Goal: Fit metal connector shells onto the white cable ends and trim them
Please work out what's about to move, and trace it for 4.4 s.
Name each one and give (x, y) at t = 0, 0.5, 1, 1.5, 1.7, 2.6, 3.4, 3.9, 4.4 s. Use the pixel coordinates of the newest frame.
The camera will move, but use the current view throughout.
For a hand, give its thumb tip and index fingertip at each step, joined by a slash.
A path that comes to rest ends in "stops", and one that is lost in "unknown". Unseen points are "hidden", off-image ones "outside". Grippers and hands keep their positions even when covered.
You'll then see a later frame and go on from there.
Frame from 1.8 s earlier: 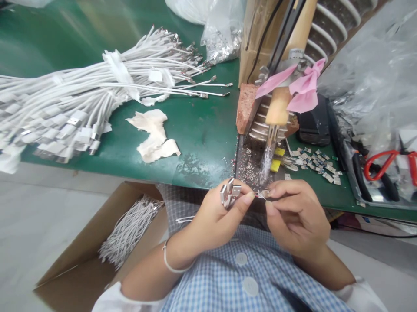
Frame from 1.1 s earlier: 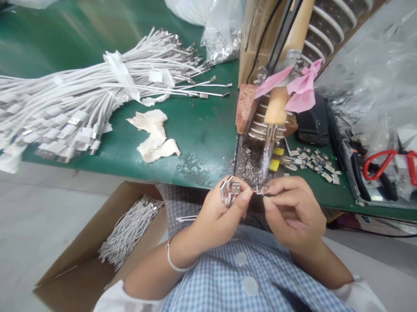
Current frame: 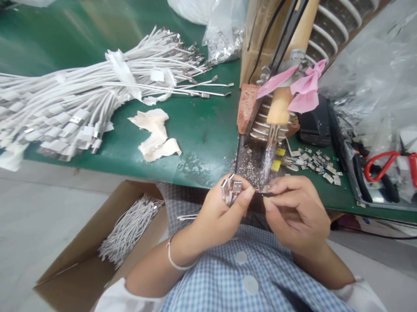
small bunch of white USB cables: (230, 190) (229, 189) (230, 192) (220, 197) (218, 196) (215, 197) (208, 197) (211, 197) (213, 202)
small metal connector: (265, 189) (262, 190) (265, 190) (278, 192) (295, 192) (306, 190) (374, 195) hidden hidden
red-handled scissors: (399, 163) (399, 163) (399, 163) (399, 163) (399, 163) (399, 163) (399, 163) (358, 204) (311, 250)
left hand: (252, 189)/(249, 196) (253, 188)/(249, 200) (253, 191)/(249, 198) (245, 194)/(240, 202) (243, 196)/(240, 203) (242, 197)/(237, 203) (233, 199)/(227, 205) (236, 201)/(233, 206) (236, 206)/(235, 212)
right hand: (267, 201)/(269, 206) (266, 201)/(268, 206) (270, 203)/(272, 208) (283, 201)/(288, 209) (300, 201)/(306, 208) (313, 198)/(316, 206) (395, 184)/(388, 191) unknown

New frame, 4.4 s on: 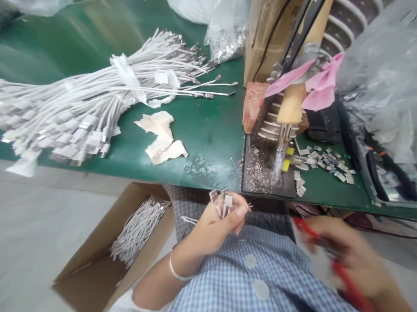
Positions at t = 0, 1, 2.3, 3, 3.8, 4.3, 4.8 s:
small bunch of white USB cables: (222, 204) (214, 203) (217, 216) (214, 214) (214, 216) (215, 219) (216, 219)
red-handled scissors: (326, 251) (245, 222) (249, 227) (248, 226) stops
left hand: (246, 207)/(245, 213) (233, 203)/(229, 214) (239, 220)/(235, 224) (238, 218)/(233, 222) (242, 219)/(238, 226) (239, 219)/(235, 231) (239, 218)/(232, 235)
right hand: (319, 257)/(306, 228) (231, 219)/(244, 222) (237, 238)/(243, 222) (236, 230)/(244, 223) (237, 228)/(245, 221) (238, 228)/(242, 219) (238, 231)/(240, 214)

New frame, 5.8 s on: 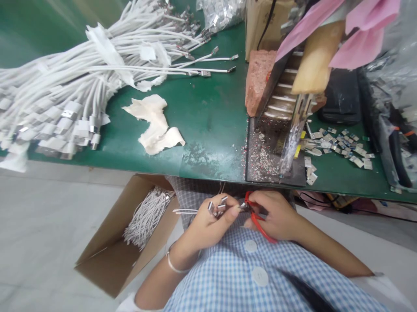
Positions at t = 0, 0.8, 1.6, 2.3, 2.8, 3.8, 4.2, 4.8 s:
small bunch of white USB cables: (217, 208) (211, 216) (216, 215) (219, 235) (215, 222) (220, 222) (229, 228) (233, 244)
red-handled scissors: (253, 212) (261, 196) (255, 215) (261, 206) (259, 226) (267, 222) (263, 223) (268, 227)
left hand: (241, 208)/(238, 215) (231, 209)/(236, 214) (238, 213)/(242, 213) (237, 221)/(244, 218) (232, 208)/(237, 208) (236, 213)/(241, 215) (238, 225)/(248, 230) (245, 236)/(253, 239)
right hand: (241, 227)/(254, 214) (256, 182)/(252, 202) (242, 222)/(252, 215) (246, 203)/(257, 207) (260, 225)/(258, 240) (253, 238)/(255, 229) (256, 220)/(260, 228) (259, 227)/(266, 234)

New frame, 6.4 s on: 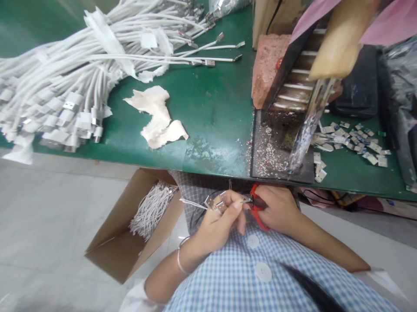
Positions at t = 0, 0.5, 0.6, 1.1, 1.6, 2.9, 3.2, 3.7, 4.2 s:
red-handled scissors: (255, 205) (255, 204) (255, 204) (261, 209) (262, 212) (256, 216) (258, 219) (257, 211) (258, 211)
left hand: (242, 200)/(243, 212) (243, 198)/(245, 209) (243, 198)/(245, 209) (240, 201)/(245, 210) (244, 203)/(244, 212) (238, 203)/(244, 204) (238, 204)/(244, 210) stops

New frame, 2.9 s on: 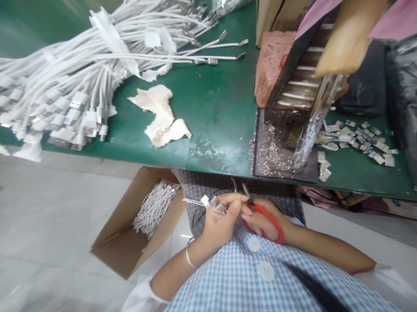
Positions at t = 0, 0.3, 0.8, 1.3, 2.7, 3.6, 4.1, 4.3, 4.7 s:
small bunch of white USB cables: (214, 205) (214, 206) (214, 208) (214, 208) (218, 212) (215, 212) (215, 215) stops
left hand: (240, 202)/(246, 203) (240, 203)/(247, 208) (241, 205)/(248, 212) (241, 206)/(248, 213) (242, 213)/(253, 222) (241, 210)/(250, 214) (242, 212)/(253, 220) (243, 213)/(254, 222) (245, 214)/(256, 222)
right hand: (239, 212)/(252, 221) (239, 216)/(259, 219) (250, 203)/(262, 214) (252, 202)/(262, 213) (253, 204)/(263, 216) (243, 214)/(263, 221) (249, 210)/(265, 217) (250, 210)/(265, 218) (253, 210)/(267, 219)

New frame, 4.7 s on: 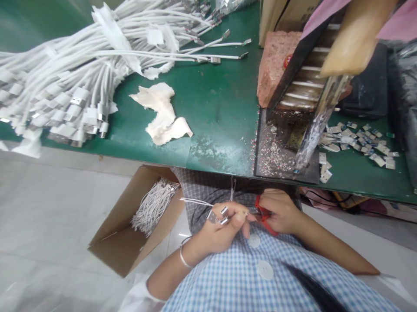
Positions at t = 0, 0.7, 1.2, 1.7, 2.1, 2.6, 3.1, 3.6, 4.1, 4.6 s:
red-handled scissors: (262, 214) (264, 216) (263, 215) (264, 221) (271, 214) (268, 216) (267, 215) (262, 217) (263, 218) (265, 214)
left hand: (245, 214)/(256, 223) (250, 217)/(255, 232) (248, 217)/(254, 222) (245, 209)/(254, 213) (249, 213)/(258, 217) (251, 216)/(259, 228) (253, 217)/(257, 229) (249, 214)/(259, 223) (247, 212)/(257, 216) (250, 214)/(254, 232)
right hand: (253, 210)/(267, 219) (254, 213)/(267, 219) (250, 213)/(267, 220) (245, 223)/(262, 225) (255, 216)/(271, 217) (250, 218)/(272, 221) (255, 210)/(270, 220) (246, 216)/(268, 223) (247, 214)/(268, 221) (252, 212)/(269, 218)

